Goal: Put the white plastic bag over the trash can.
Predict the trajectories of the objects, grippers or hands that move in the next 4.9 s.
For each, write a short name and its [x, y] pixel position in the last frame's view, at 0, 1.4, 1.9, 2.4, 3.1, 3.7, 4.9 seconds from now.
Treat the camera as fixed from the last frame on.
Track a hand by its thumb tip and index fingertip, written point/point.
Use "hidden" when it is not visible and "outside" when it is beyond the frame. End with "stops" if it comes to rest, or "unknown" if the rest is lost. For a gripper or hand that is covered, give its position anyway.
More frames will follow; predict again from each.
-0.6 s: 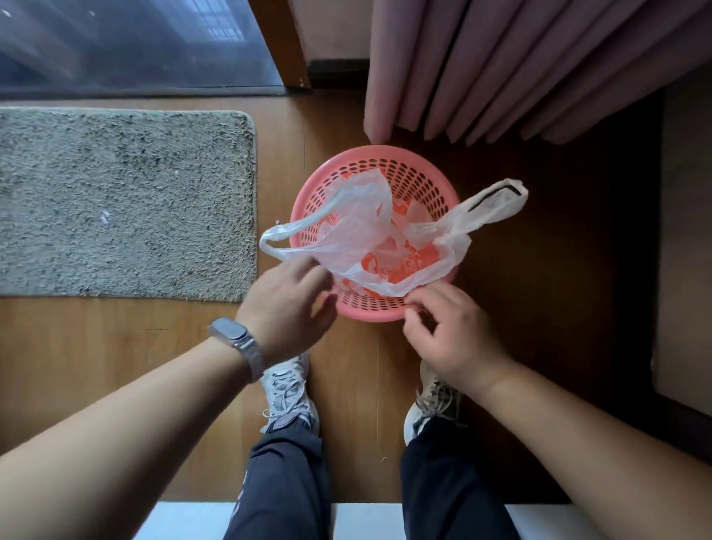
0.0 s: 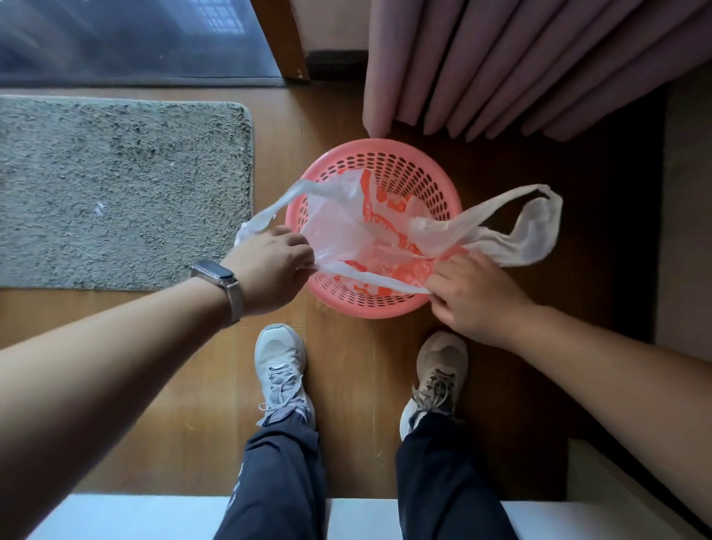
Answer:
white plastic bag with red print: [384, 239] [369, 267] [381, 250] [377, 222] [376, 227] [369, 247] [377, 246]
pink perforated trash can: [374, 227] [374, 227] [374, 227] [374, 227] [374, 227] [370, 246] [377, 244]
left hand: [315, 264]/[300, 272] [328, 329]/[339, 290] [344, 240]/[352, 199] [334, 210]/[338, 149] [356, 160]/[347, 130] [328, 178]/[307, 188] [310, 220]/[300, 202]
right hand: [438, 300]/[441, 295] [408, 336]/[408, 308] [407, 258]/[409, 220] [407, 208]/[427, 156] [423, 168]/[428, 150] [411, 181]/[429, 189] [444, 245]/[453, 225]

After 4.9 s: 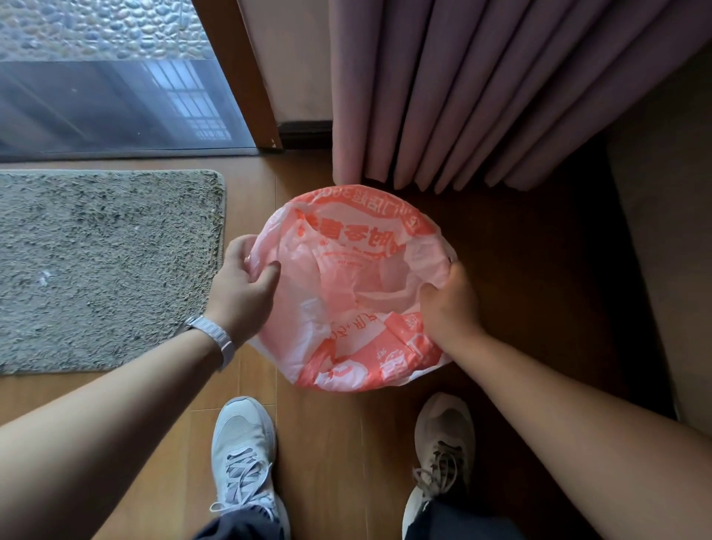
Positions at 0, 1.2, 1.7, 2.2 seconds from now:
white plastic bag with red print: [354, 287] [359, 266] stops
pink perforated trash can: [354, 287] [359, 264] [359, 263] [360, 268]
left hand: [276, 261]/[266, 242] [291, 301]/[273, 278] [296, 253]/[264, 222] [300, 205]/[284, 211]
right hand: [427, 282]/[434, 261] [412, 300]/[436, 285] [421, 255]/[447, 226] [413, 224]/[424, 222]

